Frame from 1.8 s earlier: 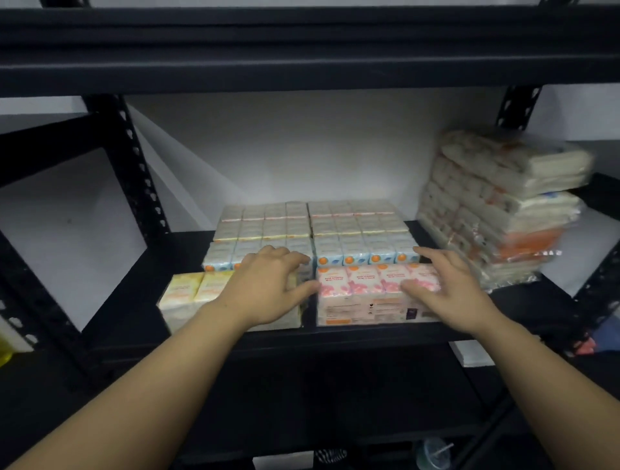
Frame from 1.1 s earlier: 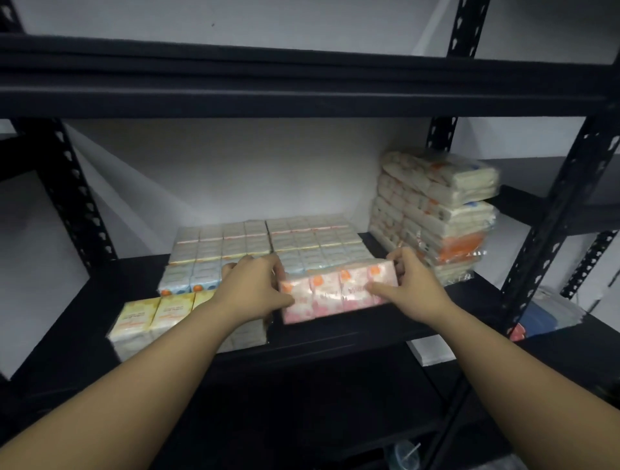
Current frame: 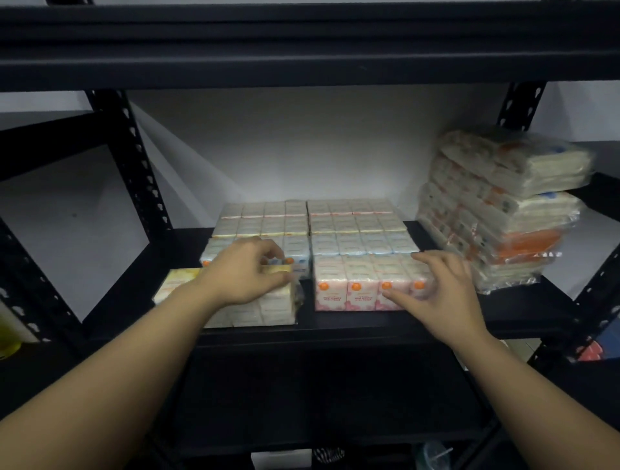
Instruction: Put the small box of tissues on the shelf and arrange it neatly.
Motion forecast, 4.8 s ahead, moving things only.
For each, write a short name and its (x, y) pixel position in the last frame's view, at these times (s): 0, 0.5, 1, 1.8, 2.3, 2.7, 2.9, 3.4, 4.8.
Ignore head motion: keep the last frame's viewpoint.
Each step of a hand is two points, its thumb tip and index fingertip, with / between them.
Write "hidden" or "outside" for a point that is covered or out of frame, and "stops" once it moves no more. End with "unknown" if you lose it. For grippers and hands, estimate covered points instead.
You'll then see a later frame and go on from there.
pink tissue multipack: (373, 284) (378, 284) (378, 284) (378, 284) (378, 284) (371, 279) (373, 280) (366, 271) (403, 272)
yellow tissue multipack: (232, 298) (232, 295) (233, 306) (256, 293) (255, 287) (258, 284) (259, 285) (260, 281) (281, 284)
blue tissue multipack: (254, 249) (254, 249) (254, 249) (254, 249) (254, 249) (254, 249) (259, 245) (260, 240) (280, 244)
blue tissue multipack: (364, 244) (364, 244) (364, 244) (364, 244) (364, 244) (364, 244) (361, 243) (359, 240) (386, 239)
left hand: (292, 274)/(284, 258) (192, 283)/(187, 270) (173, 300)/(178, 288) (214, 292)/(204, 265) (217, 289)/(200, 261) (242, 291)/(231, 240) (278, 296)/(266, 242) (282, 284)/(273, 235) (254, 249)/(227, 226)
right hand: (387, 295)/(410, 258) (269, 291)/(278, 262) (257, 296)/(269, 280) (289, 304)/(305, 257) (287, 292)/(312, 258) (305, 303)/(327, 250) (330, 305)/(346, 239) (331, 294)/(342, 235) (313, 291)/(327, 236)

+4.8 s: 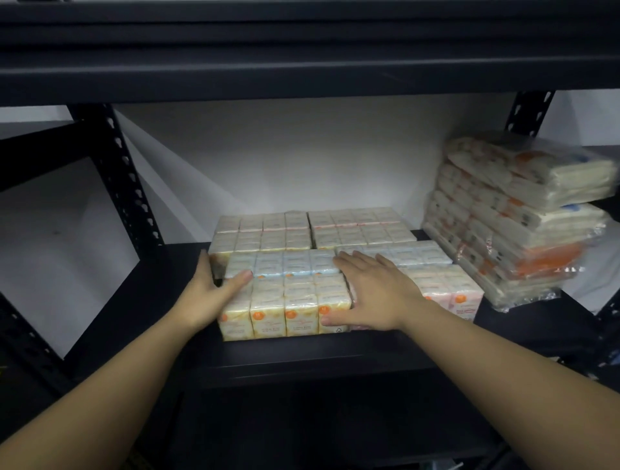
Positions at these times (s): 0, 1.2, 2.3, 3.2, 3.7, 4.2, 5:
pink tissue multipack: (421, 296) (423, 292) (424, 295) (405, 302) (410, 303) (415, 300) (415, 300)
pale yellow tissue multipack: (261, 242) (276, 241) (290, 239) (282, 240) stops
pale yellow tissue multipack: (364, 235) (367, 236) (380, 235) stops
pale pink tissue multipack: (263, 222) (273, 221) (287, 220) (281, 221) stops
pale pink tissue multipack: (356, 216) (357, 217) (369, 215) stops
left hand: (256, 272)/(224, 244) (273, 243)/(250, 225) (287, 241)/(264, 227) (323, 261)/(307, 235) (308, 278)/(291, 244) (298, 399)/(286, 327) outside
right hand: (322, 317)/(334, 252) (321, 314)/(333, 251) (322, 318)/(331, 253) (358, 254)/(364, 232) (336, 268)/(346, 241) (338, 385)/(343, 332) outside

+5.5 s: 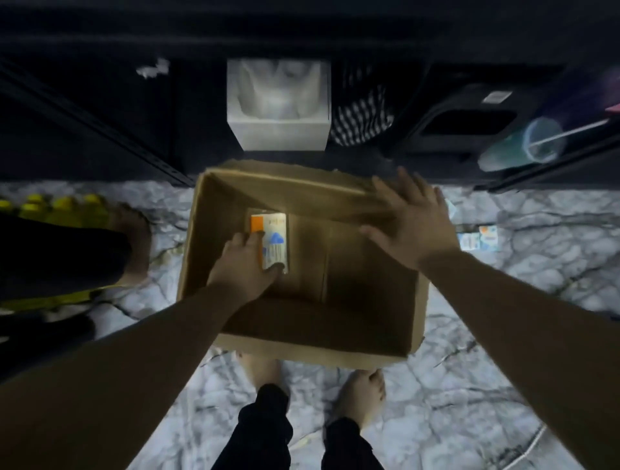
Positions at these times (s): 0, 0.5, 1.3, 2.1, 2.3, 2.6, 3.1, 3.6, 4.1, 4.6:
flat white and orange tissue pack: (269, 241) (269, 239) (258, 251) hidden hidden hidden hidden hidden hidden hidden
left hand: (281, 266)/(259, 239) (299, 238)/(256, 222) (295, 259)/(234, 218) unknown
right hand: (365, 226)/(378, 175) (354, 221)/(378, 175) (359, 224)/(393, 166) unknown

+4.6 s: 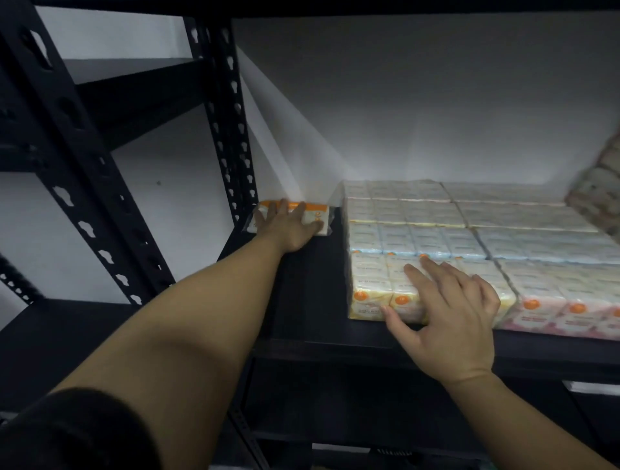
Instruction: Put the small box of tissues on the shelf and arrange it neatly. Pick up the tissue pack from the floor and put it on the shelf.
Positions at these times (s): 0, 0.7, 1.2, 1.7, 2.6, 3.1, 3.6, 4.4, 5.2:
left hand: (320, 221)/(302, 201) (322, 217)/(304, 194) (488, 424)/(455, 353) outside outside outside outside outside outside
right hand: (389, 306)/(411, 272) (388, 306)/(410, 270) (535, 420)/(529, 365) outside outside outside outside outside outside

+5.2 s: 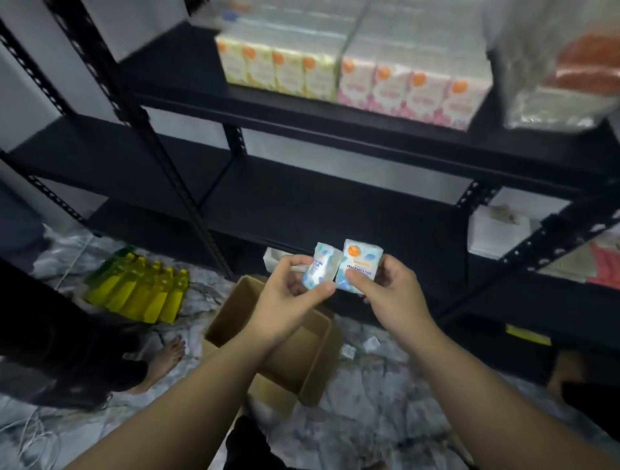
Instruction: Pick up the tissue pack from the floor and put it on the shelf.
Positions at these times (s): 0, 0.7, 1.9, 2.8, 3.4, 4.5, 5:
small blue pocket tissue packet: (322, 267) (195, 114) (158, 62) (194, 30) stops
small blue pocket tissue packet: (358, 266) (215, 106) (176, 61) (212, 31) (212, 31) (217, 37) (217, 37)
left hand: (333, 285)/(314, 267) (180, 118)/(188, 119) (150, 65)/(147, 45) (182, 34)/(189, 26) (180, 35)/(186, 20) (269, 245)/(263, 215) (356, 334)/(350, 305)
right hand: (348, 272)/(355, 266) (221, 121)/(226, 113) (179, 73)/(191, 61) (209, 41)/(218, 35) (209, 43)/(220, 27) (308, 255)/(325, 235) (407, 351)/(421, 339)

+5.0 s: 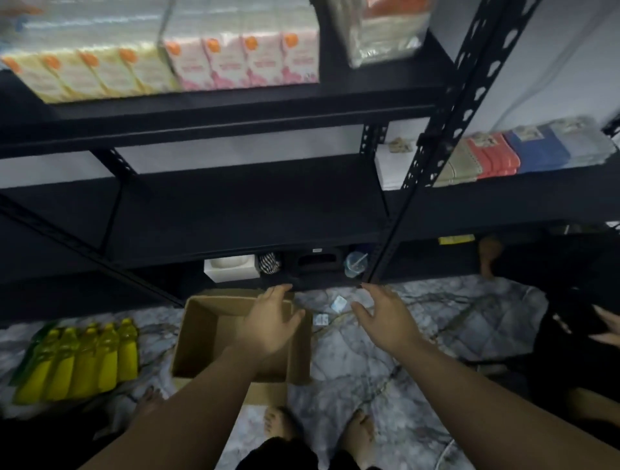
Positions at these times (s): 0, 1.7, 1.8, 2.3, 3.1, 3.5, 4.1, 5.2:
small blue pocket tissue packet: (321, 319) (337, 317) (342, 315) (337, 314) (159, 246) outside outside outside
small blue pocket tissue packet: (339, 304) (354, 313) (362, 312) (377, 303) (227, 229) (18, 140) outside outside
left hand: (302, 309)/(289, 285) (336, 315)/(327, 314) (343, 312)/(336, 314) (339, 310)/(331, 312) (162, 247)/(153, 242) outside outside outside
right hand: (352, 303)/(362, 287) (354, 314)/(361, 314) (362, 313)/(371, 315) (379, 306)/(394, 305) (230, 229)/(243, 217) (21, 142)/(42, 130) outside outside

